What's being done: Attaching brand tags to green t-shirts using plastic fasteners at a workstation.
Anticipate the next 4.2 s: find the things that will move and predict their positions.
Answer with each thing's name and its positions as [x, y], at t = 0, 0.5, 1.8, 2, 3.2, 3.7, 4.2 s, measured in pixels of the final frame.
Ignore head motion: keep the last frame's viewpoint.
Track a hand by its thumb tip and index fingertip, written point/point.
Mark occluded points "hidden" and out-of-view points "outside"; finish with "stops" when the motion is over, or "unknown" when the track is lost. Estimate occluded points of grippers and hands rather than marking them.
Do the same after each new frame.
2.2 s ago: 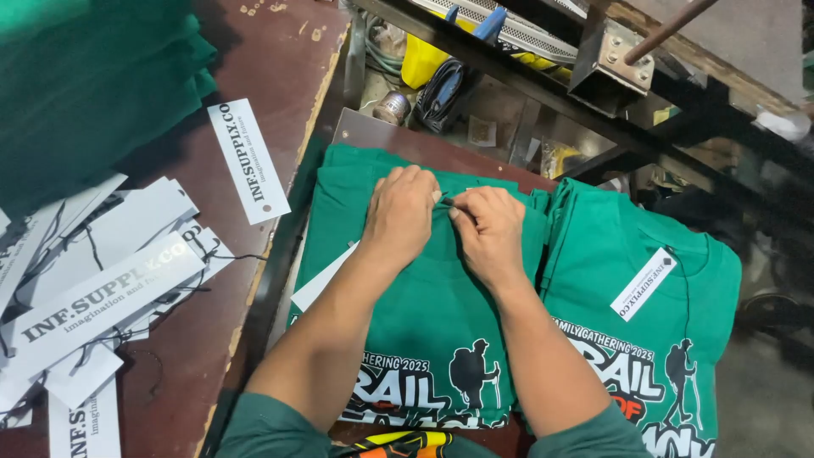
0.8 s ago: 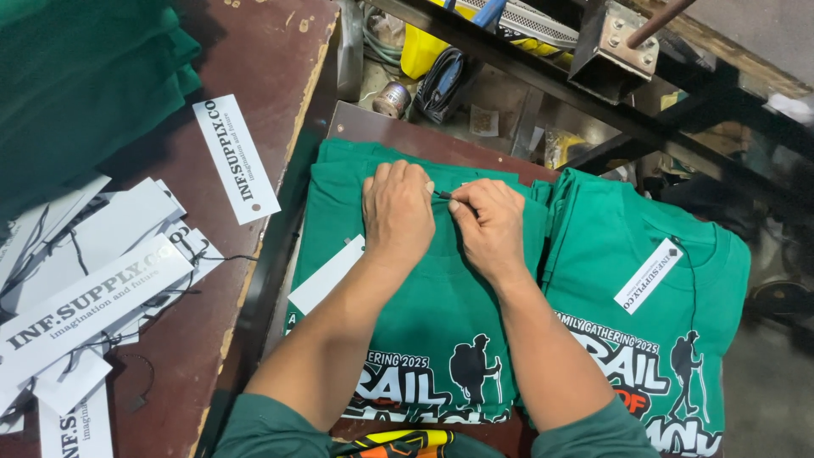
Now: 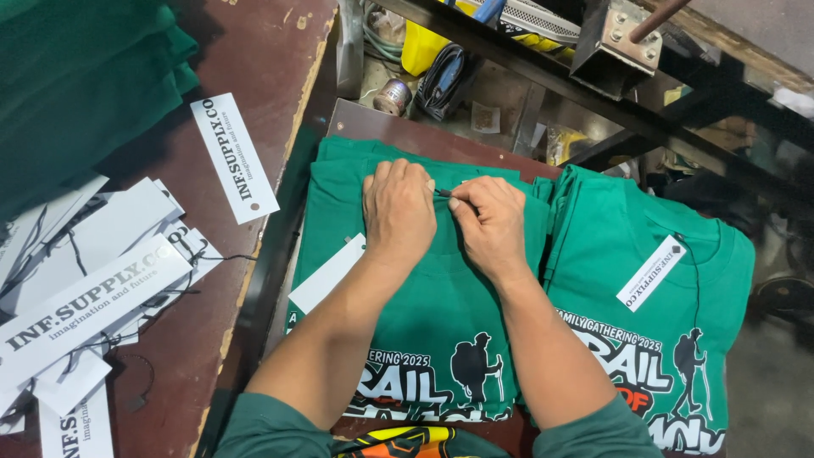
left hand: [429, 181]/[423, 190] [427, 190]/[426, 194] [421, 178]/[423, 177] [458, 197]/[435, 181] [462, 202]/[461, 202] [425, 176]/[421, 176] [424, 194]/[423, 199]
right hand: [451, 199]/[451, 203] [450, 200]/[451, 202] [455, 197]/[456, 203] [453, 195]/[454, 206] [469, 200]/[468, 211] [461, 193]/[462, 181] [453, 202]/[453, 207]

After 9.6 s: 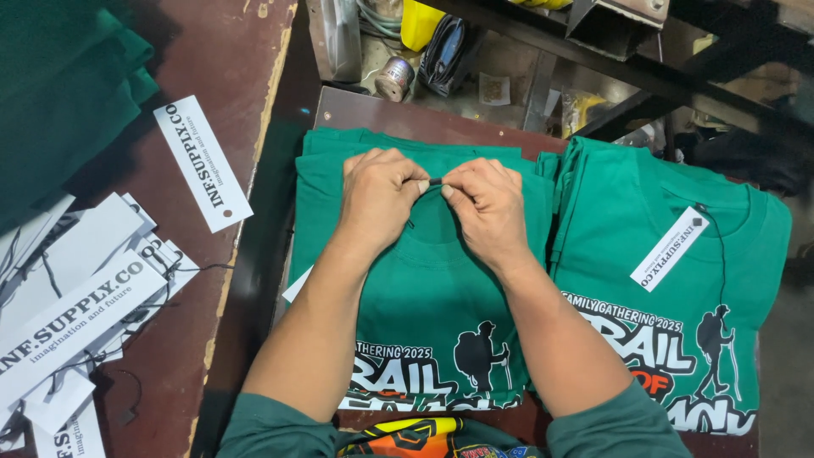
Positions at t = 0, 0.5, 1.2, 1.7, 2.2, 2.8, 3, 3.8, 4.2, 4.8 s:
white brand tag with black string: [299, 284] [296, 287] [304, 281] [296, 286] [300, 283] [315, 273] [314, 273] [305, 281] [308, 280] [300, 284]

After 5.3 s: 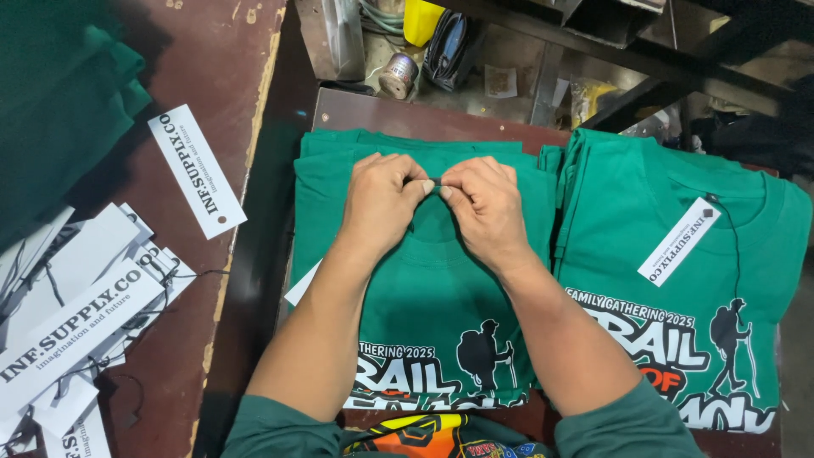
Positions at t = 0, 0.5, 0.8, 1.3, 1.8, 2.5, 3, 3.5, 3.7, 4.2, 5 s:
white brand tag with black string: [304, 282] [314, 274] [315, 274] stops

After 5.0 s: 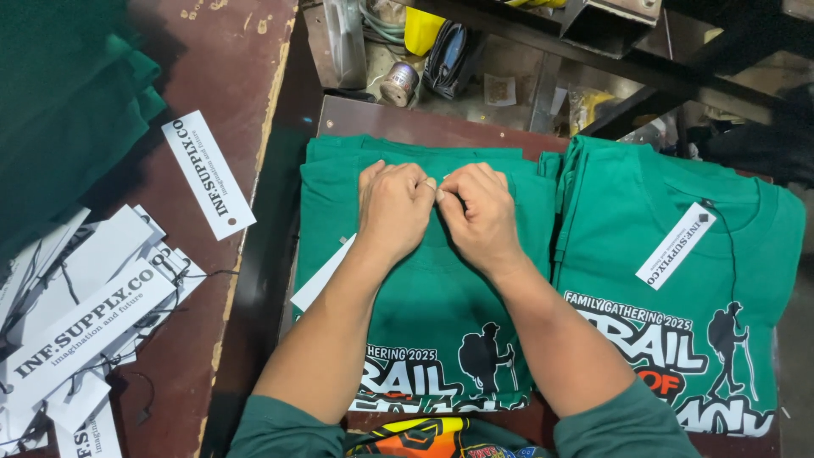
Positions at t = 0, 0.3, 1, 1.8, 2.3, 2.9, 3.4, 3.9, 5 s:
folded green printed t-shirt: [424, 280] [424, 280] [424, 280] [424, 280] [424, 280] [424, 280] [424, 280] [421, 289] [431, 304]
white brand tag with black string: [324, 272] [325, 273] [324, 272] [321, 275] [316, 269] [394, 238] [432, 248] stops
left hand: [431, 182]/[422, 200] [431, 180]/[424, 199] [437, 181]/[429, 191] [407, 167]/[421, 149] [412, 159]/[423, 149] [422, 176]/[428, 176] [430, 159]/[419, 147] [501, 428]/[515, 377] [445, 359]/[462, 334]
right hand: [440, 190]/[442, 199] [440, 184]/[448, 198] [453, 182]/[457, 198] [525, 159]/[528, 166] [439, 217]/[443, 194] [513, 193]/[511, 185] [592, 229]/[584, 223] [631, 369]/[621, 364] [606, 411]/[563, 341]

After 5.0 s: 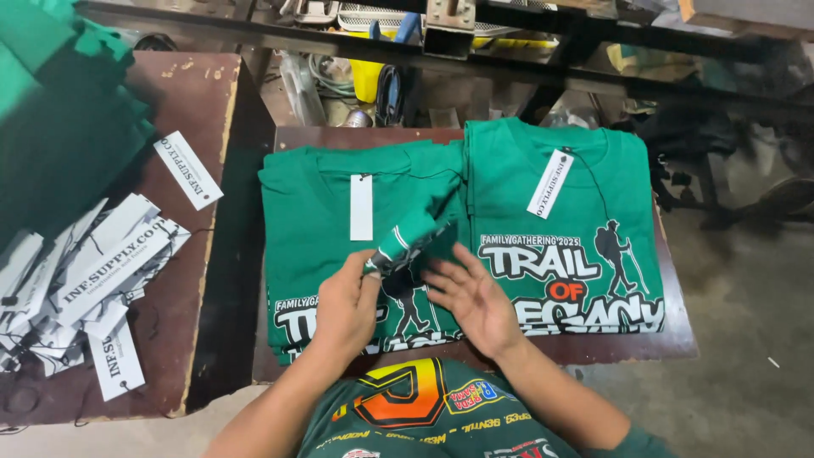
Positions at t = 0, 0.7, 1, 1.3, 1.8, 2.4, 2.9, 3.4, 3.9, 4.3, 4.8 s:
folded green printed t-shirt: [364, 248] [373, 246] [506, 201] [557, 236] [561, 236] [555, 223] stops
white brand tag with black string: [361, 207] [358, 205] [448, 153] [536, 197] [530, 198] [553, 197] stops
white brand tag with black string: [112, 271] [112, 271] [112, 271] [112, 271] [112, 271] [112, 271] [112, 271] [112, 271] [123, 258] [133, 246] [141, 209]
left hand: [372, 275]/[382, 256] [344, 318]/[361, 281] [455, 276]/[467, 245] [561, 350]/[571, 294] [487, 159]/[476, 153] [544, 195]/[535, 150] [569, 206]/[550, 159] [450, 262]/[438, 210] [156, 266]/[103, 241] [132, 259]/[91, 246] [88, 275]/[24, 237]
right hand: [484, 281]/[454, 247] [431, 194]/[434, 148] [567, 145]/[587, 80] [629, 217]/[643, 178] [628, 219]/[648, 181] [675, 210]/[703, 174] [588, 209]/[612, 173] [590, 208]/[611, 172] [290, 228]/[269, 205] [179, 229]/[160, 198] [163, 199]/[158, 186]

